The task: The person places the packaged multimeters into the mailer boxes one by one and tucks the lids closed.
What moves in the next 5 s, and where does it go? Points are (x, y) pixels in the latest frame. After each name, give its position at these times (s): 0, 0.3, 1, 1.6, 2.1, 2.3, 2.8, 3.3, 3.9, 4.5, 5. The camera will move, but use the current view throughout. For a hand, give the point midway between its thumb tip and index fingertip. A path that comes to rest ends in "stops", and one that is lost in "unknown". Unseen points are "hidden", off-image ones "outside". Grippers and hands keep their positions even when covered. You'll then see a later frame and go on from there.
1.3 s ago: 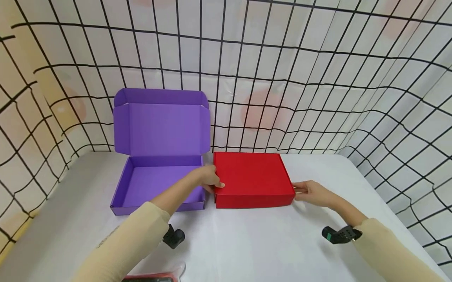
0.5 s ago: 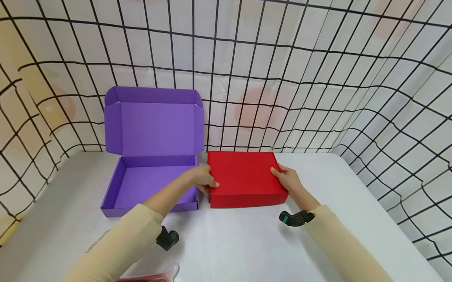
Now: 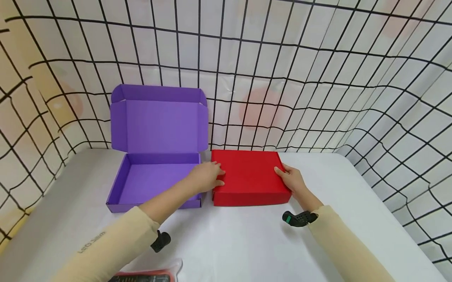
left hand: (226, 177) (226, 183) (221, 189) (220, 192) (224, 188) (224, 188) (224, 187) (224, 189) (227, 184) (225, 178) (198, 185)
right hand: (282, 164) (282, 165) (282, 165) (283, 164) (282, 165) (282, 165) (282, 165) (282, 165) (285, 165) (278, 148) (237, 155)

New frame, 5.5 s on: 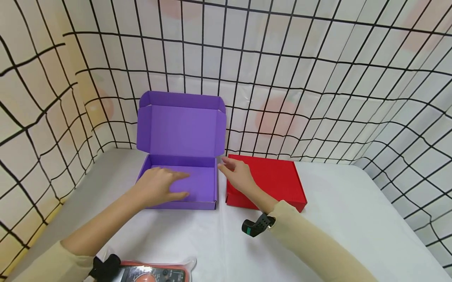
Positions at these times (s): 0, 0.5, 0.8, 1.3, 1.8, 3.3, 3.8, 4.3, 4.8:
left hand: (193, 185) (191, 207) (190, 226) (179, 246) (171, 272) unknown
right hand: (223, 162) (218, 172) (218, 175) (218, 179) stops

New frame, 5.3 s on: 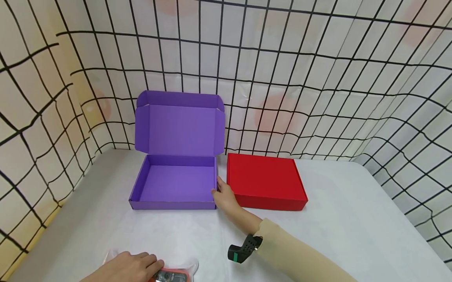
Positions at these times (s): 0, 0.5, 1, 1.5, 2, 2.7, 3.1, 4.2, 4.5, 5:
orange multimeter in plastic bag: (151, 277) (149, 269) (147, 262) (147, 254) (153, 224) (162, 183) (167, 173) (183, 172) stops
left hand: (163, 281) (164, 269) (163, 262) (165, 255) (167, 222) (176, 182) (180, 174) (192, 176) stops

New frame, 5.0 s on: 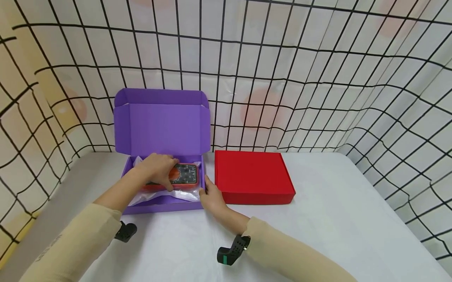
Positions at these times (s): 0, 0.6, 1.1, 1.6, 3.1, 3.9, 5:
left hand: (180, 178) (179, 177) (178, 174) (149, 162) unknown
right hand: (206, 181) (206, 180) (205, 180) (203, 174) (204, 138) (202, 142) (207, 145)

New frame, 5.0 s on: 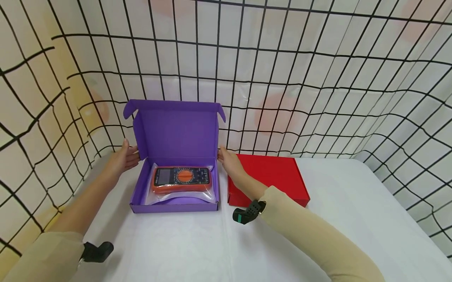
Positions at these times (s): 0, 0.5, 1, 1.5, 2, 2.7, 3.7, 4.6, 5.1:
purple mailer box: (177, 160) (176, 165) (175, 175) (174, 181) (175, 183) (176, 187) stops
left hand: (137, 144) (136, 149) (137, 155) (137, 159) (140, 173) (139, 190) (136, 203) (134, 207) (136, 209)
right hand: (221, 148) (221, 154) (223, 159) (222, 163) (219, 171) (216, 186) (220, 202) (220, 207) (219, 210)

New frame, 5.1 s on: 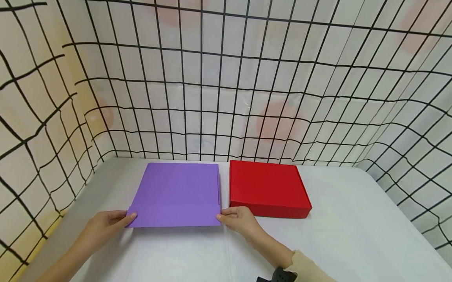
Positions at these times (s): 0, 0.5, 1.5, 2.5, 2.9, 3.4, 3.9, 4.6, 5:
left hand: (137, 214) (142, 200) (146, 193) stops
right hand: (221, 216) (218, 205) (215, 206) (216, 205) (216, 206) (216, 206) (216, 206) (213, 204) (212, 204)

